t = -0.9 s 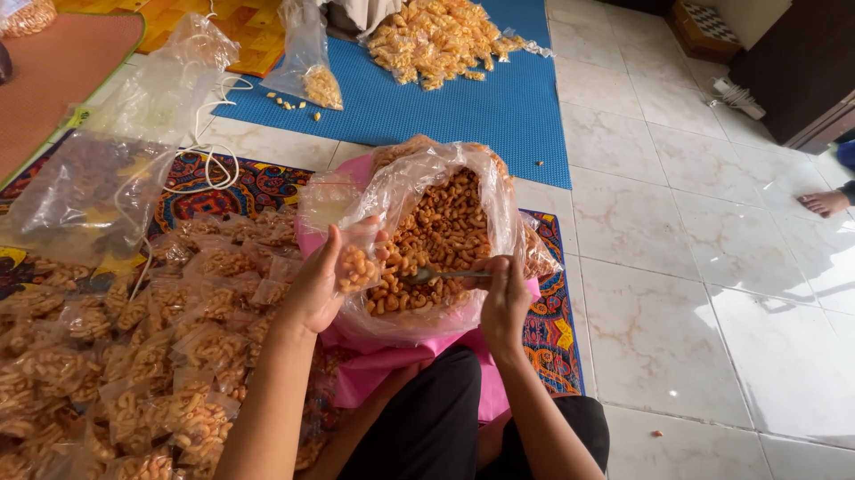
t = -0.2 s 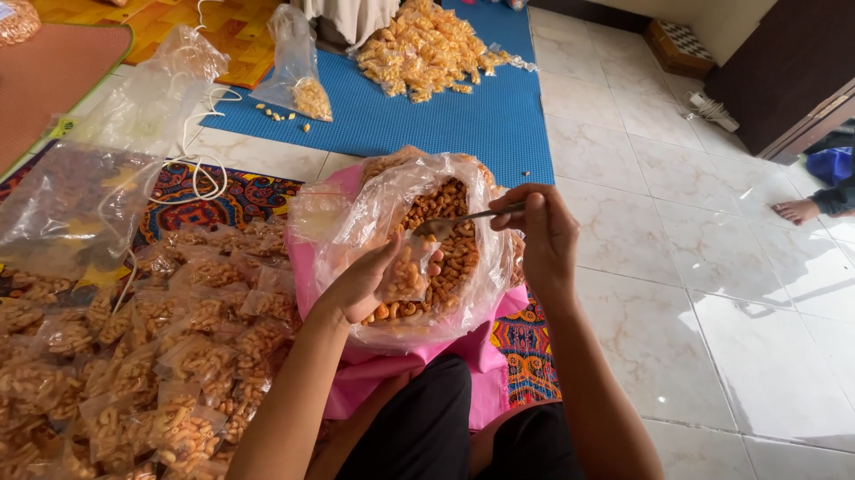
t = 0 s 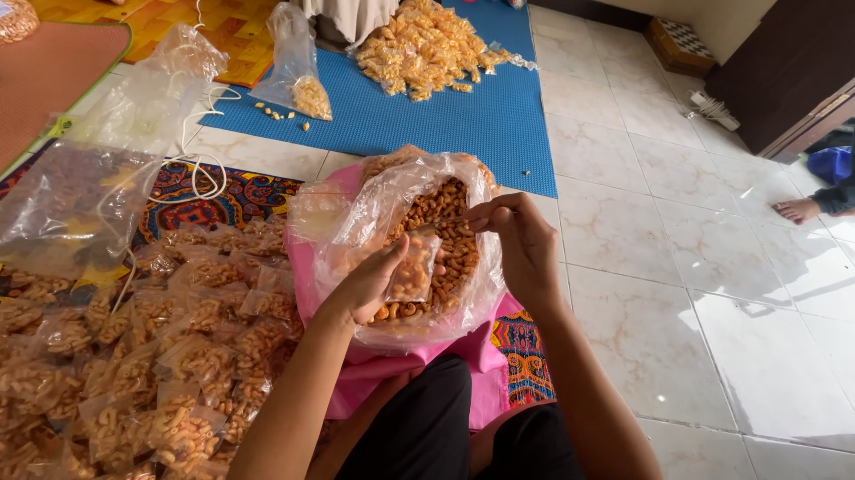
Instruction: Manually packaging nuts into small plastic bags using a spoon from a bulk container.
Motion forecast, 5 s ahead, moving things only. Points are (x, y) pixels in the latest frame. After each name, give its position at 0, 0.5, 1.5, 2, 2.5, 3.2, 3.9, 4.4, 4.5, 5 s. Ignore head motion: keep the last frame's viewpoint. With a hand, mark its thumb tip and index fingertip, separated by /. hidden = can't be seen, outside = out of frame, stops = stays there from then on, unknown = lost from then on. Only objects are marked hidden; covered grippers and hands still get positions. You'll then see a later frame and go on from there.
metal spoon: (454, 221) (481, 241) (445, 248) (466, 222) (454, 208) (453, 231) (432, 275) (468, 227) (468, 223) (461, 227)
small clear plastic bag of nuts: (412, 268) (369, 258) (362, 260) (407, 265) (410, 269) (411, 271) (354, 250) (389, 268) (399, 270) (405, 266)
left hand: (416, 234)/(430, 243) (358, 216)/(393, 224) (356, 230)/(378, 231) (399, 228)/(415, 247) (399, 239)/(396, 267) (419, 235)/(428, 261) (334, 215)/(362, 209) (382, 231)/(393, 255) (401, 229)/(406, 258) (391, 237)/(400, 253)
right hand: (499, 206)/(482, 215) (554, 222)/(519, 231) (514, 240)/(490, 249) (547, 202)/(515, 206) (513, 178)/(487, 192) (509, 194)/(485, 212) (469, 268)/(452, 278) (558, 229)/(531, 236) (555, 225)/(527, 231) (550, 230)/(516, 233)

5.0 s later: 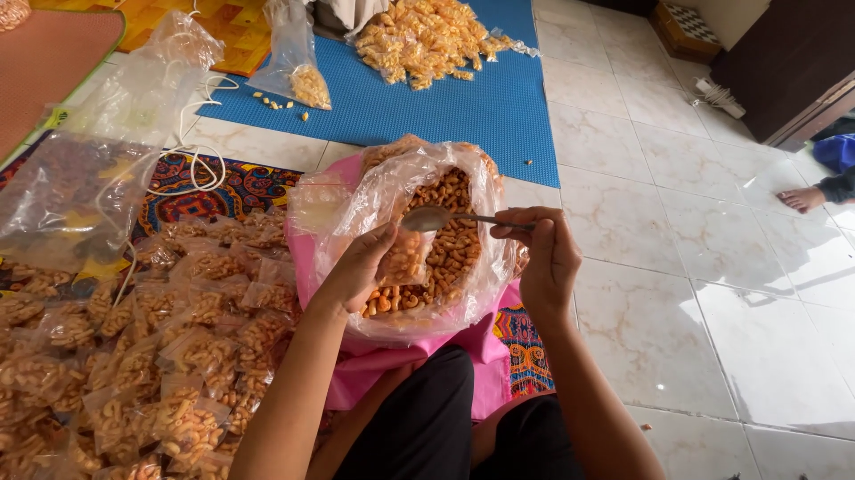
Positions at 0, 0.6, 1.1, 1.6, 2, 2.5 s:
metal spoon: (462, 217) (483, 211) (492, 221) (514, 279) (497, 383) (492, 369)
small clear plastic bag of nuts: (405, 257) (410, 265) (408, 275) (408, 285) (435, 299) (454, 308)
left hand: (391, 228)/(400, 245) (410, 241)/(426, 242) (424, 253)/(429, 243) (413, 260)/(427, 254) (442, 282)/(441, 267) (463, 295)/(468, 275)
right hand: (553, 220)/(518, 223) (583, 217)/(543, 217) (588, 225)/(547, 226) (607, 279)/(564, 288) (465, 292)/(461, 278) (477, 294)/(475, 291)

